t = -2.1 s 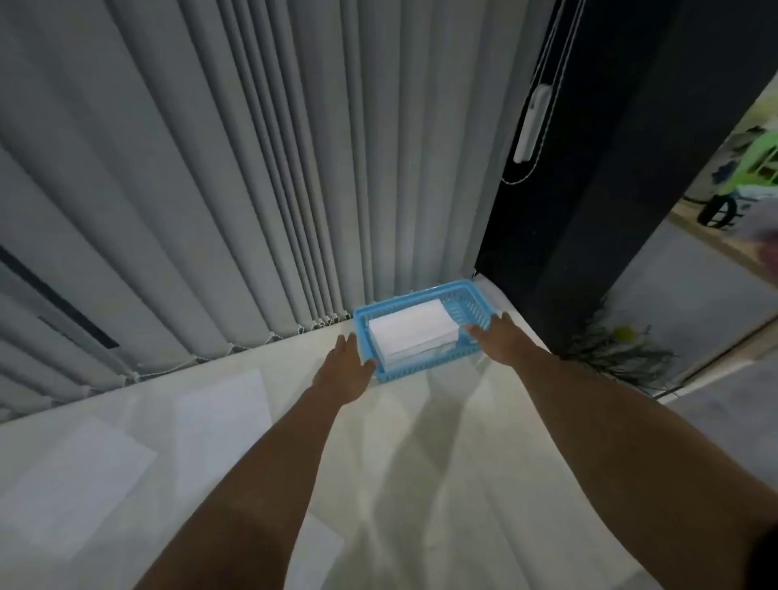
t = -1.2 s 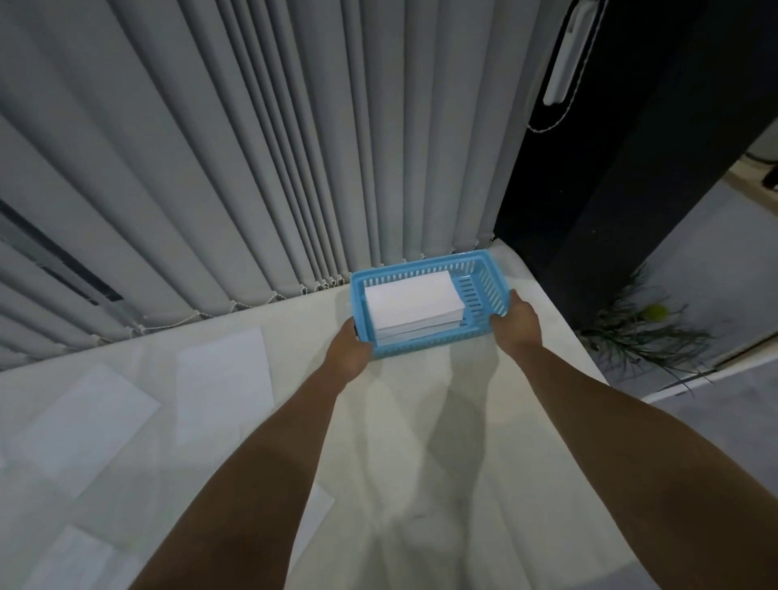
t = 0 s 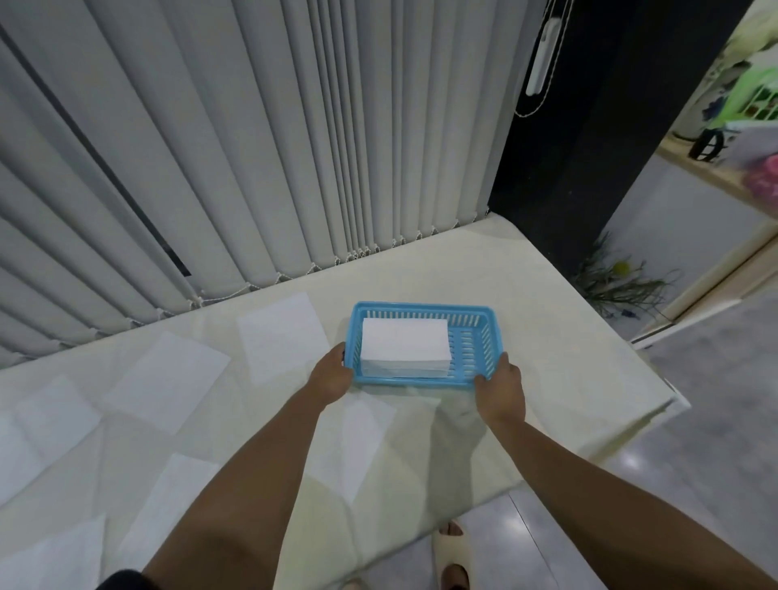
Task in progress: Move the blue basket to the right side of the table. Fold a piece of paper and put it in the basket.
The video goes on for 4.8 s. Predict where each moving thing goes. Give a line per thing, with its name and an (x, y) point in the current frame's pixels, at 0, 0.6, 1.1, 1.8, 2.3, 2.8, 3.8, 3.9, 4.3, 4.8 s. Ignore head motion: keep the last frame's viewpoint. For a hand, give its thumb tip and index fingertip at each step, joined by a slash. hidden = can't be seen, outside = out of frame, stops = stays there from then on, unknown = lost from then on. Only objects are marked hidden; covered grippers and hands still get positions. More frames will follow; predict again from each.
white paper sheet: (348, 440) (348, 440) (348, 440) (308, 445) (310, 450) (313, 466) (327, 462) (326, 464) (317, 389) (314, 370)
left hand: (346, 371)/(356, 348) (279, 401)/(272, 393) (272, 435)/(261, 429) (230, 437)/(241, 427) (235, 457)/(241, 447) (272, 524)/(271, 514) (290, 454)/(289, 446) (291, 453)/(289, 449) (281, 401)/(279, 404) (272, 382)/(252, 366)
right hand: (481, 374)/(502, 356) (387, 378)/(382, 370) (319, 382)/(316, 377) (305, 391)/(294, 383) (307, 391)/(306, 393) (350, 459)/(351, 454) (352, 434)/(341, 422) (352, 431)/(342, 415) (325, 421)/(338, 420) (326, 396)/(331, 399)

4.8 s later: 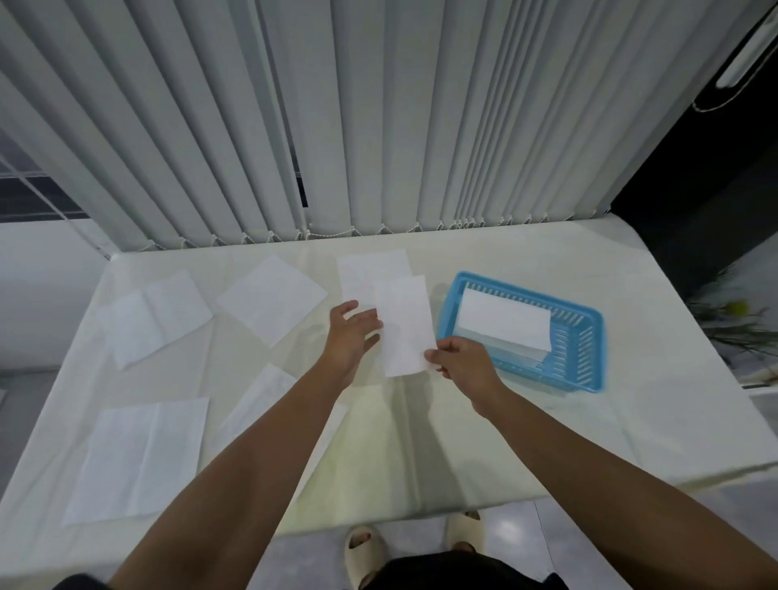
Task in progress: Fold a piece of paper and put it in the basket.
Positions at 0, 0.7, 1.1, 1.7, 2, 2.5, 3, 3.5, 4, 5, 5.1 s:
white paper sheet: (405, 325) (492, 296) (506, 296) (504, 319) (506, 317) (505, 320) (503, 319) (503, 320) (503, 320) (409, 353) (409, 353)
left hand: (380, 324)/(363, 305) (458, 282)/(455, 285) (475, 295)/(471, 296) (462, 309)/(460, 314) (463, 308)/(459, 314) (461, 310)/(459, 315) (454, 307)/(453, 310) (452, 305)/(453, 302) (453, 308)/(454, 305) (434, 313)/(432, 315) (424, 316)/(423, 318)
right hand: (427, 352)/(430, 356) (531, 314)/(529, 311) (542, 313)/(548, 314) (550, 326)/(548, 327) (552, 323)/(551, 326) (549, 325)/(551, 333) (546, 330)/(555, 337) (551, 332)/(556, 340) (548, 336)/(554, 343) (605, 363)/(588, 355) (597, 360)/(578, 352)

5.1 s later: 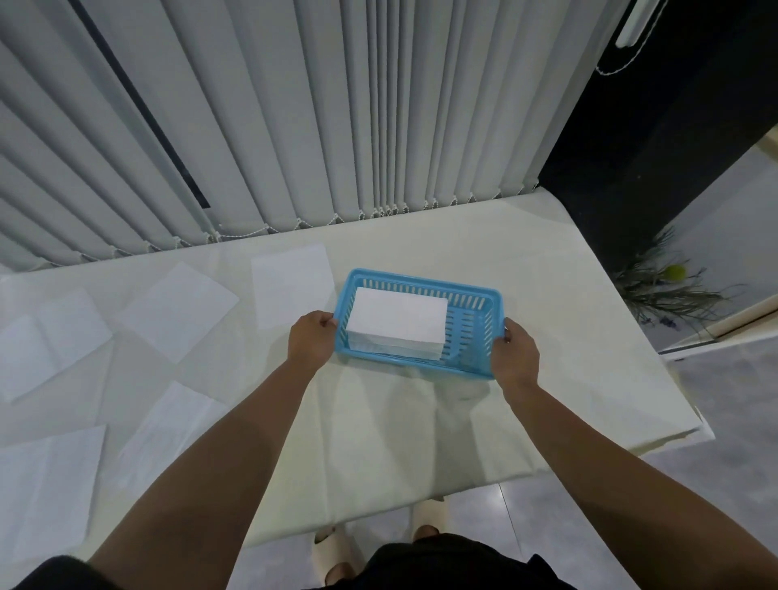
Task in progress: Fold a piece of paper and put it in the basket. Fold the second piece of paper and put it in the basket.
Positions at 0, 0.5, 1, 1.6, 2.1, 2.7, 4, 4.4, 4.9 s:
blue plastic basket: (418, 324) (347, 359) (328, 377) (334, 371) stops
white paper sheet: (165, 435) (165, 435) (165, 435) (165, 435) (165, 435) (193, 451) (165, 469) stops
left hand: (329, 317)/(333, 318) (250, 356)/(255, 352) (231, 366)/(240, 360) (160, 437)/(166, 422) (96, 485)/(94, 473) (107, 465)/(112, 460) (105, 478)/(119, 468) (120, 471)/(135, 455) (112, 476)/(122, 463)
right hand: (506, 347)/(489, 340) (439, 370)/(430, 353) (416, 405)/(406, 384) (328, 430)/(331, 397) (187, 419)/(188, 412) (174, 392)/(169, 385) (204, 458)/(225, 456) (203, 436)/(196, 422) (185, 440)/(203, 436)

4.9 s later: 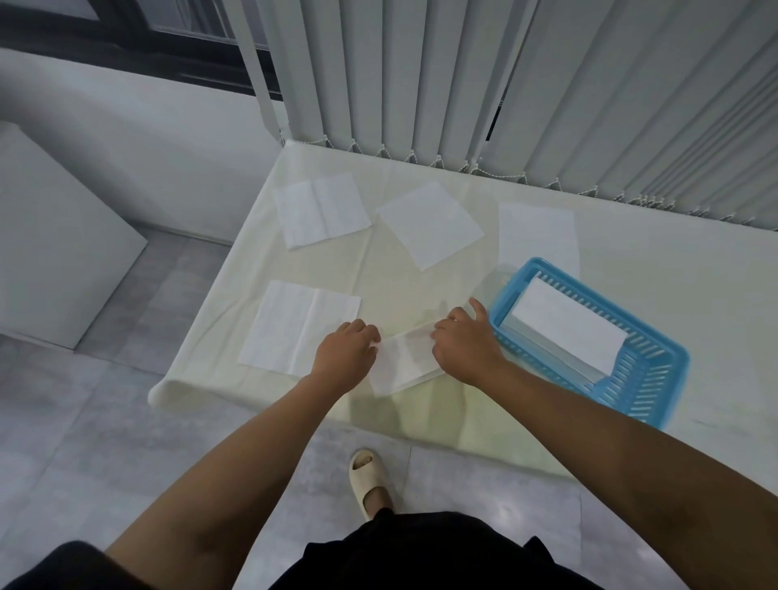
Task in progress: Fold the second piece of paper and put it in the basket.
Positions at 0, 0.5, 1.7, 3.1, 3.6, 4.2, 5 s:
white paper sheet: (406, 359) (413, 360) (413, 366) (410, 364) (402, 365) (404, 314) (438, 252)
left hand: (372, 343)/(376, 336) (370, 351)/(398, 329) (385, 351)/(390, 345) (390, 341)/(389, 345) (384, 341)/(382, 345) (398, 290)/(398, 292) (422, 255)/(407, 249)
right hand: (437, 341)/(439, 343) (447, 333)/(437, 330) (447, 340)/(443, 318) (429, 335)/(427, 338) (427, 325)/(427, 332) (450, 287)/(454, 281) (483, 264)/(462, 282)

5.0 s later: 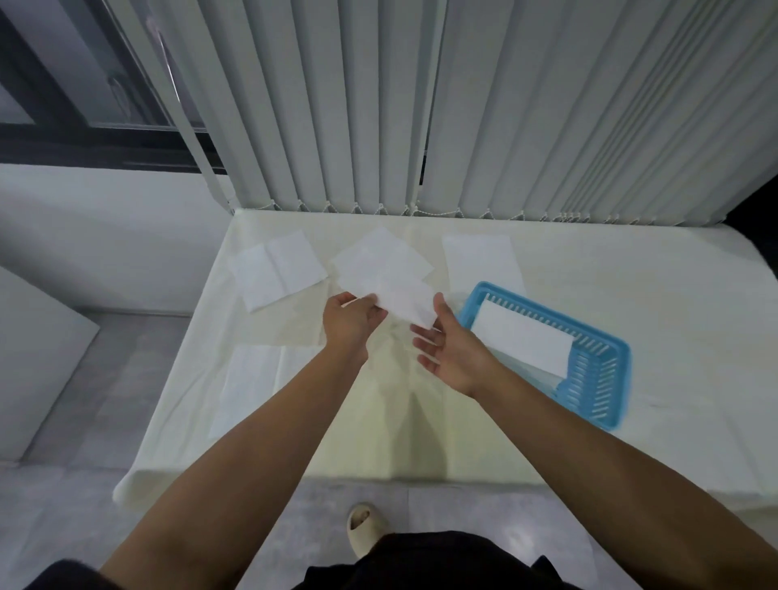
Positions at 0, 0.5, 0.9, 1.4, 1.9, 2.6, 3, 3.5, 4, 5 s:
white paper sheet: (391, 292) (408, 303) (467, 292) (523, 329) (526, 334) stops
left hand: (376, 298)/(362, 295) (390, 305)/(380, 310) (421, 294)/(421, 296) (476, 319)/(472, 327) (471, 324)/(465, 338) (477, 350)/(475, 323) (486, 341)/(482, 319) (486, 341)/(477, 331) (489, 332)/(485, 318) (488, 318)/(485, 298)
right hand: (431, 297)/(416, 316) (418, 327)/(427, 320) (497, 318)/(492, 314) (556, 354)/(563, 355) (565, 362)/(570, 366) (568, 368)/(570, 370) (567, 367)/(568, 369) (560, 371)/(570, 373) (539, 376)/(549, 351) (553, 344)/(572, 338)

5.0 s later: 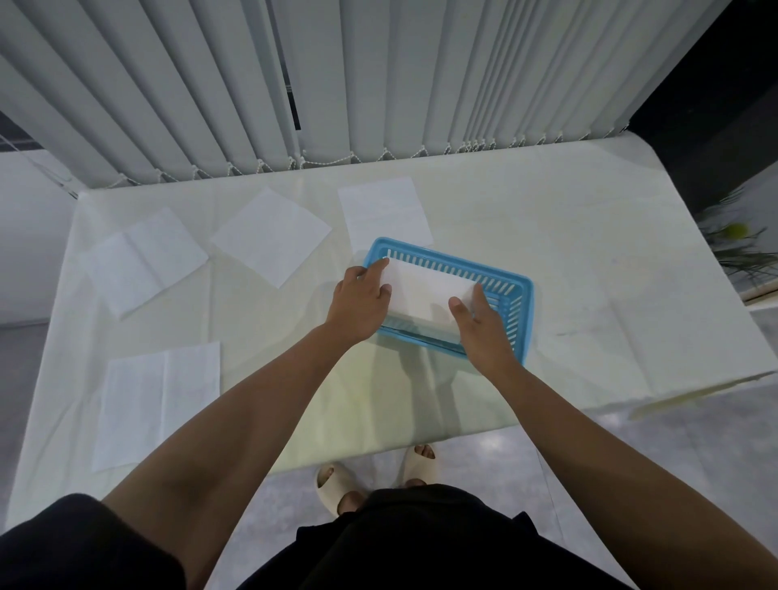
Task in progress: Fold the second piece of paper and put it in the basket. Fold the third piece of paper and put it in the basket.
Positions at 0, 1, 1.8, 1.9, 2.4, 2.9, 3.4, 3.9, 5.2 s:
white paper sheet: (157, 401) (157, 401) (157, 401) (157, 401) (157, 401) (157, 401) (159, 404) (150, 395) (175, 390)
left hand: (383, 281)/(381, 257) (412, 303)/(393, 262) (356, 285)/(350, 254) (333, 290)/(323, 263) (199, 393)/(182, 372) (101, 444)/(82, 436) (103, 444)/(100, 433) (58, 408)/(72, 396) (136, 392)/(130, 377)
right hand: (452, 297)/(475, 284) (418, 312)/(452, 274) (444, 308)/(462, 267) (435, 307)/(443, 265) (304, 365)/(311, 321) (195, 394)/(216, 365) (191, 371)/(205, 348) (122, 342)/(144, 326) (218, 365)/(205, 358)

